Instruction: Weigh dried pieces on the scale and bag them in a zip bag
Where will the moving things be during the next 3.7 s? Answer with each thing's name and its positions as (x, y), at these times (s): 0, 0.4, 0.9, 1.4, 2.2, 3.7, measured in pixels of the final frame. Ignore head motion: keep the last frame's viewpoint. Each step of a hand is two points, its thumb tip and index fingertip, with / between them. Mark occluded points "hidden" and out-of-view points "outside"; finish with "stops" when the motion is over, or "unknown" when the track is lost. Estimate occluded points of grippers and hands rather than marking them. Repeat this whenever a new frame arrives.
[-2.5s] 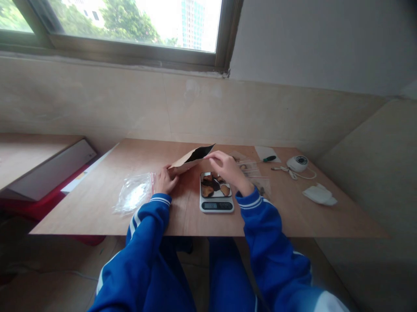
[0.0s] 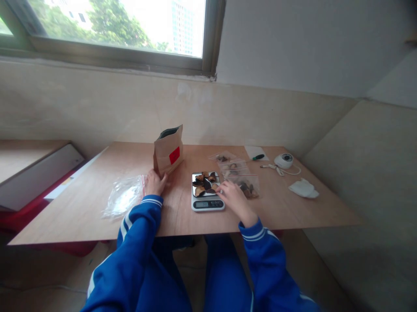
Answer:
clear zip bag: hidden hidden hidden hidden (129, 194) (177, 185)
left hand: (166, 174)/(158, 172) (166, 174)/(157, 171) (164, 172)/(152, 171) (150, 181)/(148, 174) (139, 194)/(138, 188) (180, 188)/(181, 186)
right hand: (218, 193)/(217, 193) (217, 192)/(215, 191) (237, 221)/(232, 222) (248, 228)/(242, 228) (214, 222)/(206, 225) (213, 189)/(212, 184)

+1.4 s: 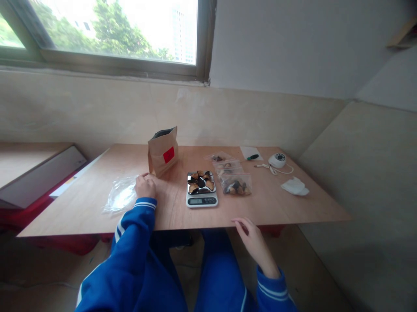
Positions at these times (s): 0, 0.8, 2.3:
clear zip bag: hidden (127, 191) (171, 182)
left hand: (148, 180)/(146, 174) (136, 191)/(135, 186) (174, 185)/(174, 183)
right hand: (238, 222)/(232, 223) (203, 215)/(197, 218) (206, 187)/(206, 182)

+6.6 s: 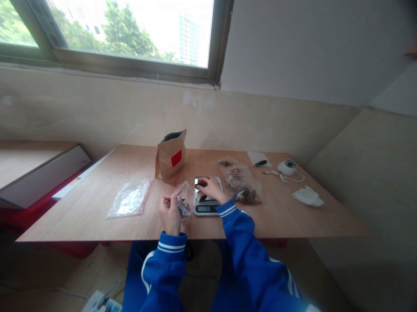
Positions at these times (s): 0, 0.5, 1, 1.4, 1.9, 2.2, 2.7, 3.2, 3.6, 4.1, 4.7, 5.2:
clear zip bag: (183, 200) (182, 197) (184, 197) (184, 196) (185, 197) (187, 198) (192, 209) (204, 196) (207, 197) (210, 202) (207, 211) (209, 210)
dried dark curled peel pieces: (202, 184) (208, 181) (208, 170) hidden hidden hidden hidden hidden hidden hidden hidden hidden
dried orange-brown peel piece: (201, 197) (201, 197) (201, 197) (201, 197) (210, 179) hidden hidden hidden hidden hidden hidden hidden
left hand: (177, 193)/(174, 201) (176, 190)/(173, 197) (177, 189)/(175, 196) (174, 190)/(172, 196) (174, 191)/(172, 198) (176, 190)/(175, 196) (183, 192)/(186, 196) (189, 188)/(193, 186) (185, 184)/(189, 187) (187, 189)/(190, 194) (185, 196)/(187, 198) (191, 194)/(192, 195)
right hand: (198, 186)/(198, 180) (206, 183)/(205, 179) (205, 173)/(205, 167) (204, 183)/(202, 176) (208, 181)/(209, 174) (209, 180)/(202, 178) (202, 189)/(200, 191) (223, 180)/(221, 182) (231, 181)/(228, 184) (237, 191)/(233, 192) (237, 199)/(234, 199) (230, 198)/(227, 198)

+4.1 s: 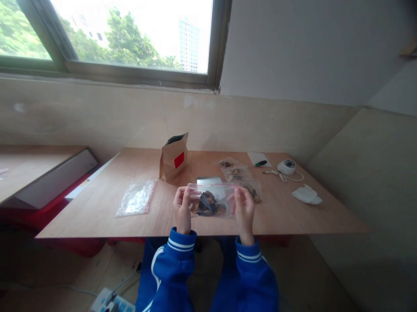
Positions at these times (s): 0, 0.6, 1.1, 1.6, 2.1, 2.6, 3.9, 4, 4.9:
clear zip bag: (212, 200) (208, 210) (211, 208) (207, 207) (211, 205) (209, 208) stops
left hand: (190, 188)/(193, 193) (188, 195)/(190, 196) (194, 193)/(194, 194) (189, 195)/(191, 198) (194, 195)/(195, 196) (198, 199)/(199, 201) (201, 202)/(201, 201) (201, 202)/(201, 202) (200, 201)/(198, 204)
right hand: (236, 190)/(233, 190) (236, 197)/(233, 197) (230, 196)/(227, 197) (225, 197)/(223, 196) (227, 197)/(224, 195) (222, 200)/(219, 199) (216, 203)/(214, 203) stops

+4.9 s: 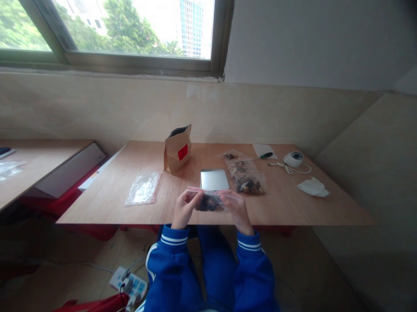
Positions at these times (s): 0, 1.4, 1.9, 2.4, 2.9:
brown paper pouch with red label: (178, 149) (178, 149) (178, 149) (177, 149) (190, 158)
clear zip bag: (212, 201) (212, 202) (252, 190) (253, 190) (256, 186)
left hand: (203, 192)/(202, 195) (211, 195)/(211, 195) (173, 185)/(174, 183) (176, 167)/(159, 156) (179, 172)/(177, 162)
right hand: (219, 196)/(217, 195) (216, 193)/(212, 196) (257, 181)/(261, 178) (243, 196)/(257, 189) (219, 167)/(219, 155)

